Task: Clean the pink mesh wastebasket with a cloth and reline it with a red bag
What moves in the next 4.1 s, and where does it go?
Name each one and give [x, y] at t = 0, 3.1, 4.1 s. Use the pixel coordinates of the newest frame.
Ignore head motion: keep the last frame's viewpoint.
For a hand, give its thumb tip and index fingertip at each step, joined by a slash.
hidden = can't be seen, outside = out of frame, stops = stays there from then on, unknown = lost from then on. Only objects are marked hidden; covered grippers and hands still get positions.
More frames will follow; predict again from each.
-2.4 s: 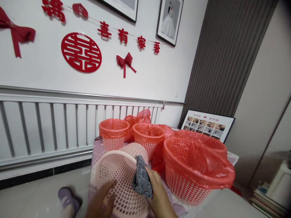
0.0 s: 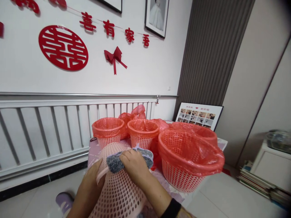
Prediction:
pale pink mesh wastebasket: [116, 182] [118, 175] [113, 177]
gray cleaning cloth: [123, 160] [141, 156] [132, 160]
left hand: [103, 172]/[104, 160] [91, 196]/[93, 181] [95, 185]/[100, 172]
right hand: [122, 159]/[121, 159] [142, 160]/[139, 153] [135, 165]/[132, 157]

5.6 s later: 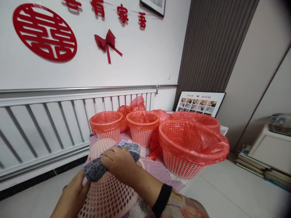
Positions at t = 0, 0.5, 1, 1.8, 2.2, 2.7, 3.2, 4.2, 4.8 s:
pale pink mesh wastebasket: [108, 180] [110, 180] [109, 181] [112, 180] [113, 180] [107, 182] [118, 182] [117, 184] [109, 182]
gray cleaning cloth: [104, 163] [137, 163] [141, 176] [112, 162] [137, 161] [141, 187] [132, 159] [143, 168] [144, 193]
left hand: [89, 172]/[91, 158] [88, 176]/[89, 161] [84, 183]/[83, 168] [93, 176]/[96, 163] [91, 178]/[90, 163] [84, 180]/[82, 168] [90, 190]/[91, 180] [94, 188]/[97, 172] [81, 194]/[82, 177]
right hand: [104, 162]/[104, 161] [138, 167]/[136, 163] [142, 170]/[140, 164] [113, 160]/[112, 159] [140, 166]/[137, 159] [143, 184]/[141, 176] [135, 162]/[131, 156] [147, 176]/[143, 167] [144, 187]/[144, 178]

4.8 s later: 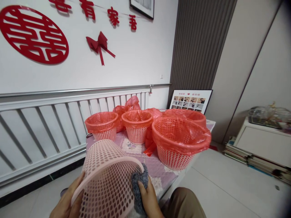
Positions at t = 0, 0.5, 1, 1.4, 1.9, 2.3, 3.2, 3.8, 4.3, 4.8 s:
pale pink mesh wastebasket: [107, 178] [112, 173] [110, 172] [106, 176] [111, 172] [110, 172] [107, 174] [112, 176] [111, 176] [119, 172]
gray cleaning cloth: [140, 185] [126, 154] [121, 154] [135, 179] [139, 153] [119, 155] [136, 181] [121, 159] [141, 177] [137, 144]
left hand: [80, 190]/[81, 175] [88, 184]/[87, 174] [91, 176]/[91, 165] [81, 182]/[82, 171] [83, 188]/[82, 181] [90, 175]/[86, 163] [84, 180]/[84, 169] [88, 177]/[86, 167] [87, 176]/[88, 167] [89, 174]/[90, 169]
right hand: [140, 179]/[140, 172] [129, 157]/[125, 152] [124, 156]/[121, 152] [136, 175]/[135, 168] [142, 157]/[139, 151] [122, 156]/[118, 152] [136, 175]/[136, 169] [127, 162]/[122, 156] [141, 175]/[140, 169] [141, 150]/[137, 141]

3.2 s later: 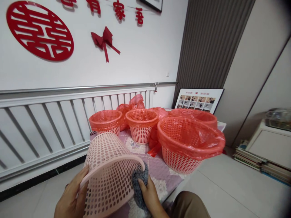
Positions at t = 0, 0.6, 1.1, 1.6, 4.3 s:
pale pink mesh wastebasket: [110, 174] [115, 177] [114, 177] [123, 173] [120, 163]
gray cleaning cloth: [140, 183] [125, 160] [145, 179] [142, 145] [137, 164]
left hand: [87, 180]/[87, 168] [91, 177]/[89, 166] [90, 176]/[91, 166] [92, 174]/[93, 168] [103, 177]/[92, 161]
right hand: [140, 177]/[139, 170] [131, 164]/[126, 158] [146, 178]/[145, 171] [146, 151]/[142, 142] [141, 173]/[137, 162]

